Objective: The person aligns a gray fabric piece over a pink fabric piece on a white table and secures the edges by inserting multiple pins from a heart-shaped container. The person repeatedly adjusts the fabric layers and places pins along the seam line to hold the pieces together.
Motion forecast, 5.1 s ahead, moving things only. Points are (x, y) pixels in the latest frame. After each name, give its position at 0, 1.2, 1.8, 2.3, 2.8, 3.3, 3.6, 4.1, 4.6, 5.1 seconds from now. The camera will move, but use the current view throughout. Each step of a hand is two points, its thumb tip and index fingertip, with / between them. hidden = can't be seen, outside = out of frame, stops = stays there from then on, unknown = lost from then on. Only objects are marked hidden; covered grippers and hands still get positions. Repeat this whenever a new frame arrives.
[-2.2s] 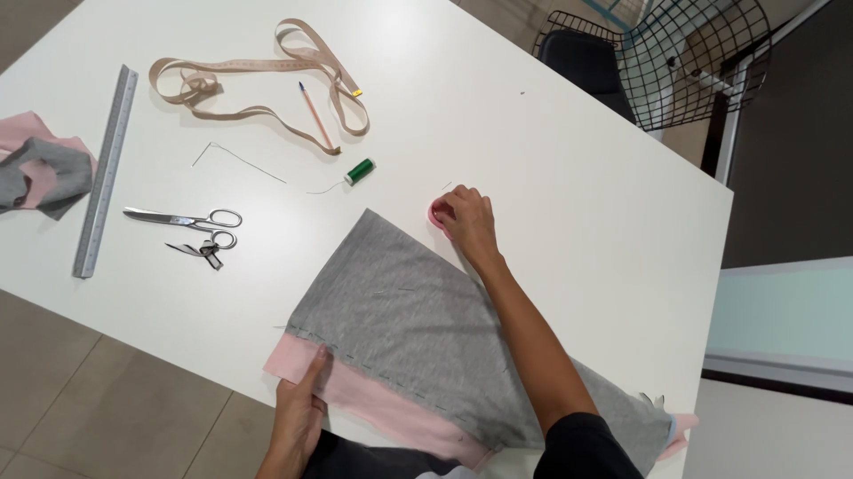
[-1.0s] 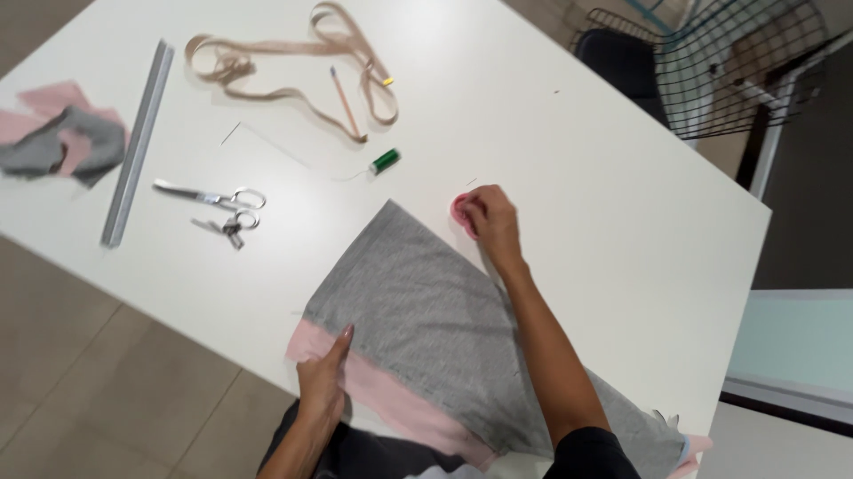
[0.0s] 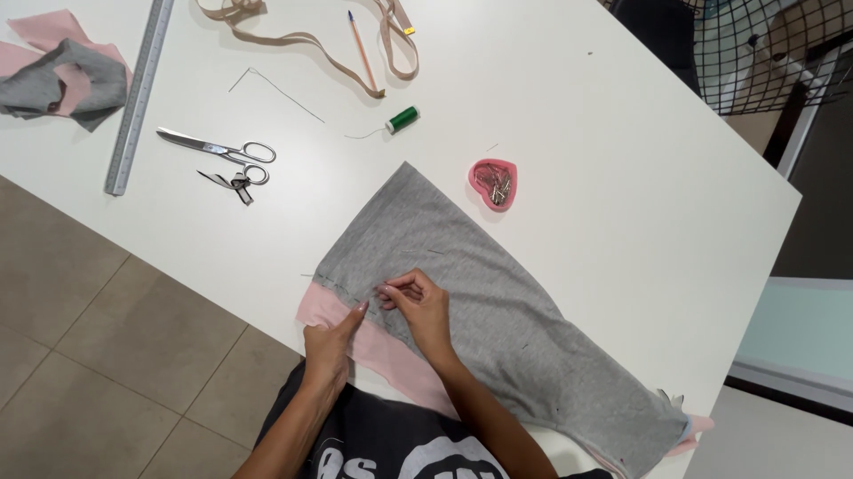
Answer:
sewing pin: hidden hidden hidden hidden hidden hidden hidden (519, 185) (407, 322) (406, 324)
left hand: (365, 314)/(352, 314) (372, 314)/(355, 308) (372, 307)/(360, 305) (379, 316)/(381, 320) (393, 327)/(386, 344) (407, 328)/(371, 358) (407, 325)/(384, 349) (408, 325)/(402, 330) (401, 325)/(381, 346) (401, 327)/(394, 332)
right hand: (381, 289)/(386, 284) (382, 290)/(388, 288) (377, 290)/(380, 288) (501, 189)/(504, 183) (504, 186)/(501, 186) (511, 188)/(508, 179) (512, 190)/(507, 181) (514, 187)/(512, 184) (410, 317)/(412, 316) (408, 323)/(409, 323)

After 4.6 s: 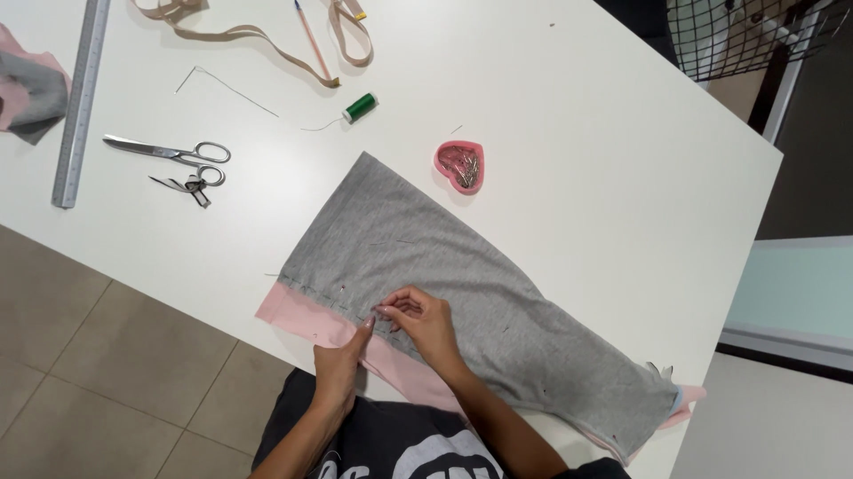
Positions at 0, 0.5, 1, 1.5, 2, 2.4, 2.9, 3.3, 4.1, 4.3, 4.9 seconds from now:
left hand: (372, 316)/(353, 339) (372, 317)/(366, 324) (373, 320)/(373, 313) (371, 321)/(369, 305) (278, 335)/(287, 330) (397, 247)/(390, 203) (456, 318)/(463, 266) (448, 315)/(455, 267) (441, 315)/(449, 267) (428, 287)/(438, 256) (440, 258)/(438, 252)
right hand: (379, 307)/(382, 305) (378, 313)/(379, 313) (384, 304)/(384, 306) (380, 306)/(381, 308) (504, 290)/(507, 273) (533, 334)/(565, 310) (535, 246)/(550, 232) (467, 157)/(467, 159) (466, 163)/(466, 165) (472, 161)/(471, 164) (434, 272)/(438, 267)

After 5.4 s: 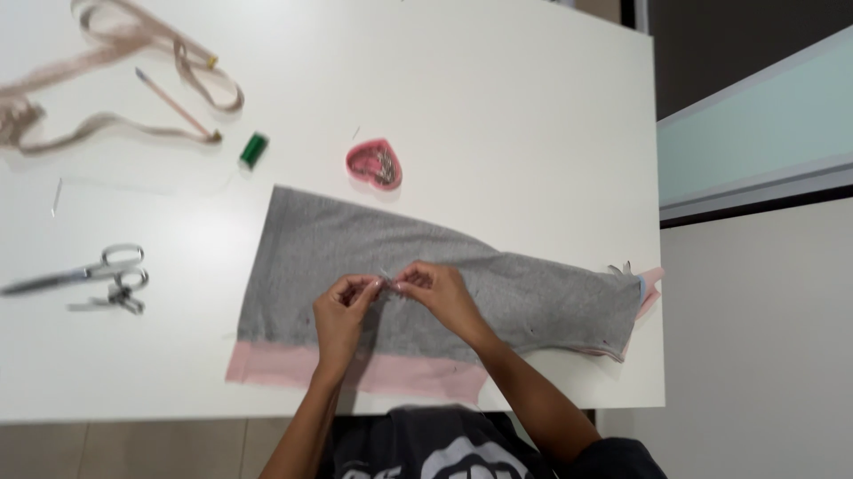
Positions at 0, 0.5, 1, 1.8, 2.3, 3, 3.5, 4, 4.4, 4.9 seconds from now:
sewing pin: (391, 282) (413, 330) (405, 331) (402, 335) (403, 330) (407, 336) stops
sewing pin: hidden hidden hidden hidden hidden hidden (399, 290) (416, 295) (439, 333) (438, 340)
left hand: (383, 283)/(380, 280) (410, 345)/(409, 339) (421, 368)/(414, 349) (424, 368)/(416, 348) (420, 366)/(410, 352) (414, 367)/(410, 353) (445, 359)/(412, 332) (469, 382)/(448, 348) (463, 376)/(449, 354) (459, 375)/(451, 355)
right hand: (394, 294)/(394, 284) (418, 330)/(416, 329) (414, 314)/(419, 327) (405, 330)/(410, 330) (404, 327)/(408, 326) (421, 332)/(409, 332) (396, 291)/(402, 283) (420, 299)/(422, 301) (453, 330)/(449, 333) (444, 327)/(455, 336)

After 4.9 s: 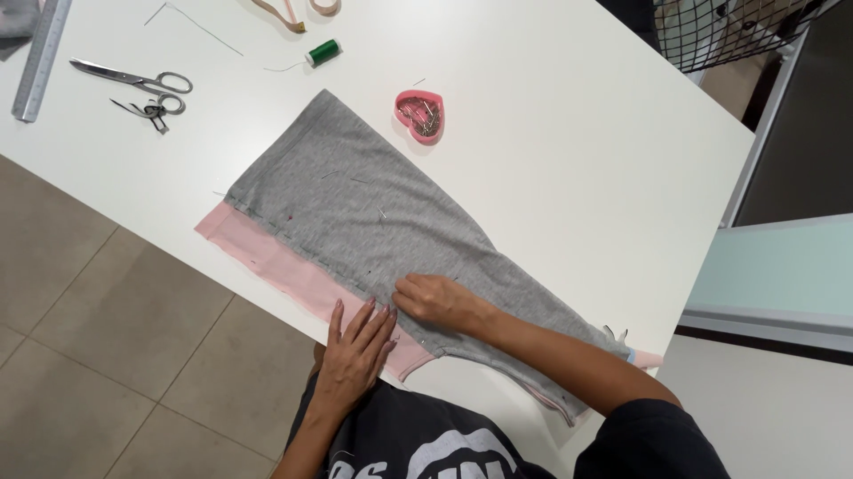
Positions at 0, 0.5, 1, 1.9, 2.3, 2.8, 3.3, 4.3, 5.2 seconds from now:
sewing pin: (382, 214) (382, 214) (382, 214) (381, 215) (385, 217) (417, 284) (418, 312) (415, 316) hidden
left hand: (394, 339)/(395, 313) (400, 335)/(401, 310) (389, 342)/(393, 318) (438, 376)/(448, 327) (438, 392)/(454, 351) (419, 371)/(427, 339) (411, 356)/(417, 331) (417, 352)/(418, 325) (386, 286)/(376, 241)
right hand: (405, 289)/(411, 302) (402, 296)/(402, 298) (425, 283)/(424, 247) (377, 223)/(387, 218) (383, 215)/(390, 220) (418, 286)/(417, 286) (436, 308)/(432, 318) (422, 312)/(420, 316) (439, 277)/(441, 242)

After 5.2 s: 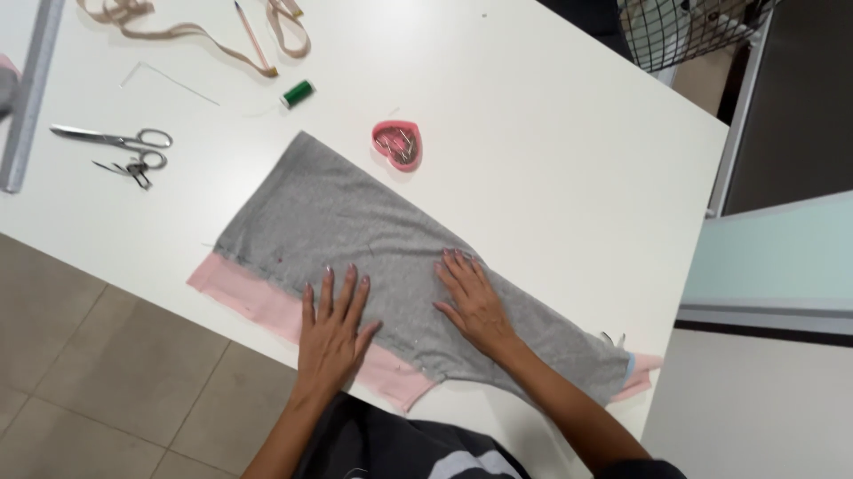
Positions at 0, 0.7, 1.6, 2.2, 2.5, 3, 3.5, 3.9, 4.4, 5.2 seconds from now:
gray and pink layered fabric: (404, 282) (404, 282) (404, 282) (404, 282) (404, 282) (405, 285) (417, 286) (410, 285) (435, 298) (418, 298)
sewing pin: hidden (321, 209) (393, 144) hidden hidden hidden hidden hidden hidden hidden
left hand: (379, 316)/(364, 274) (323, 219)/(309, 219) (384, 152)/(381, 145) (396, 102)/(382, 90) (370, 89)/(382, 83) (340, 205)/(342, 167) (352, 205)/(350, 167) (462, 293)/(482, 263) (421, 274)/(430, 239) (329, 258)/(313, 215)
right hand: (432, 300)/(430, 266) (365, 244)/(372, 239) (415, 176)/(419, 169) (438, 256)/(432, 253) (449, 259)/(447, 250) (544, 335)/(584, 326) (559, 335)/(604, 327) (619, 375)/(638, 385) (561, 362)/(584, 342) (392, 366)/(397, 325)

